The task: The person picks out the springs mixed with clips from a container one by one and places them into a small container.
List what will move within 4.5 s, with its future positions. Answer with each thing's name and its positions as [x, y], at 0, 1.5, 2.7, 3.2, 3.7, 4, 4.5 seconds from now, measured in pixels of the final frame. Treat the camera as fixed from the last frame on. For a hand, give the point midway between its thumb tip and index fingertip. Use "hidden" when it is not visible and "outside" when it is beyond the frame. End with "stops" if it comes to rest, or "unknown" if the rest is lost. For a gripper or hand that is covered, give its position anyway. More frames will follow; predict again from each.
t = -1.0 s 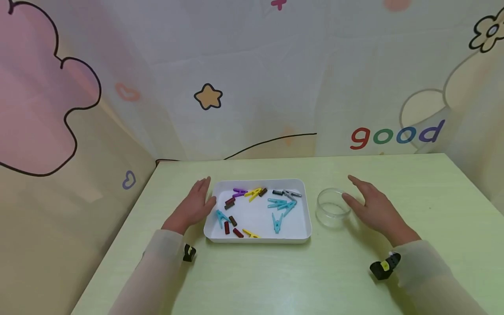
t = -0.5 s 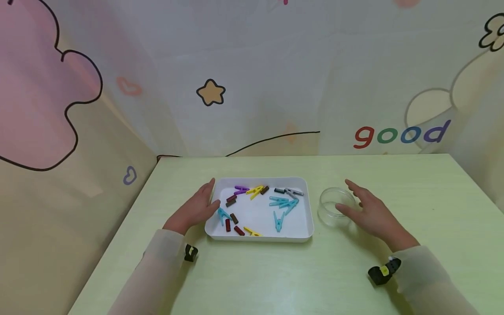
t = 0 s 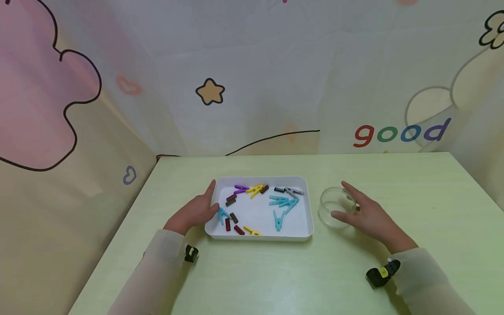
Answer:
left hand: [222, 190] [229, 190] [229, 189] [236, 188] [241, 199] [245, 210] [251, 220]

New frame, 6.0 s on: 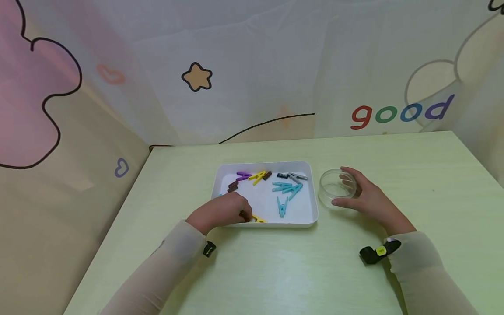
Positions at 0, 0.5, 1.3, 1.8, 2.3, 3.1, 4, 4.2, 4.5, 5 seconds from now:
dark red spring: [245, 215] [243, 212] [248, 204] [262, 198] [273, 193] [290, 188] [307, 185] [310, 185] [316, 185] [324, 185]
left hand: [251, 218] [250, 212] [256, 204] [269, 200] [278, 194] [296, 190] [314, 187] [317, 187] [322, 187] [329, 187]

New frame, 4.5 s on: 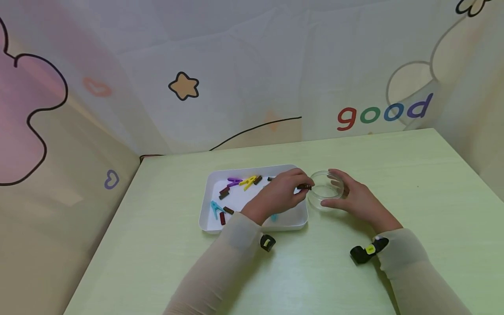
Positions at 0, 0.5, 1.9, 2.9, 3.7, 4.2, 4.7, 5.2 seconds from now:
dark red spring: [305, 186] [312, 186] hidden hidden [314, 202] stops
left hand: [311, 188] [317, 188] [325, 191] [322, 189] [314, 180] [303, 173] [292, 171] [285, 170]

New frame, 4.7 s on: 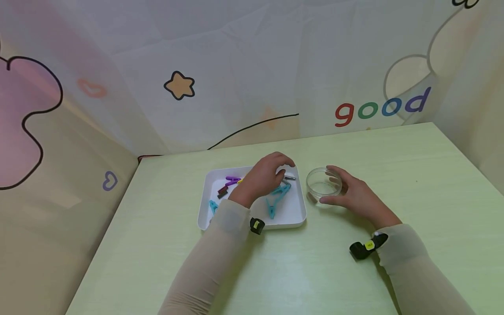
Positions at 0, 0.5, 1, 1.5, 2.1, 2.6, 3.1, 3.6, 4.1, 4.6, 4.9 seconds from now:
black spring: [270, 177] [270, 177] [270, 177] [270, 177] [273, 176] [274, 178] [273, 178] [274, 177] [277, 174] [282, 172] [287, 172]
left hand: [290, 168] [283, 168] [281, 172] [277, 175] [278, 177] [277, 180] [277, 180] [278, 179] [280, 176] [285, 175] [291, 175]

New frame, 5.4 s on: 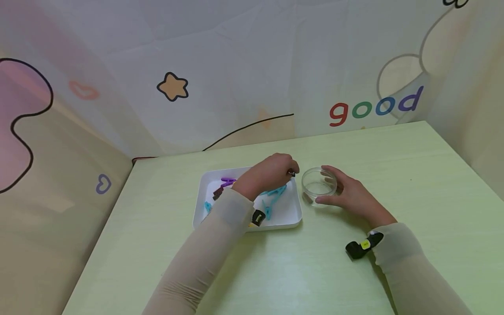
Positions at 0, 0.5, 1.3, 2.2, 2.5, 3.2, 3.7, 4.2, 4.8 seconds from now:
black spring: [291, 173] [298, 175] [308, 178] [317, 184] [319, 185] [321, 188] [321, 189] [323, 190] [326, 191]
left hand: [296, 175] [302, 175] [310, 179] [317, 184] [319, 186] stops

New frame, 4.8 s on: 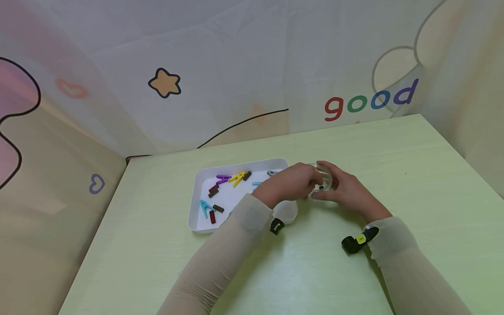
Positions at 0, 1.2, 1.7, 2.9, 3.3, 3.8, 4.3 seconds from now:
left hand: [315, 186] [309, 177] [302, 174] [297, 174] [294, 172] [287, 172] [279, 171]

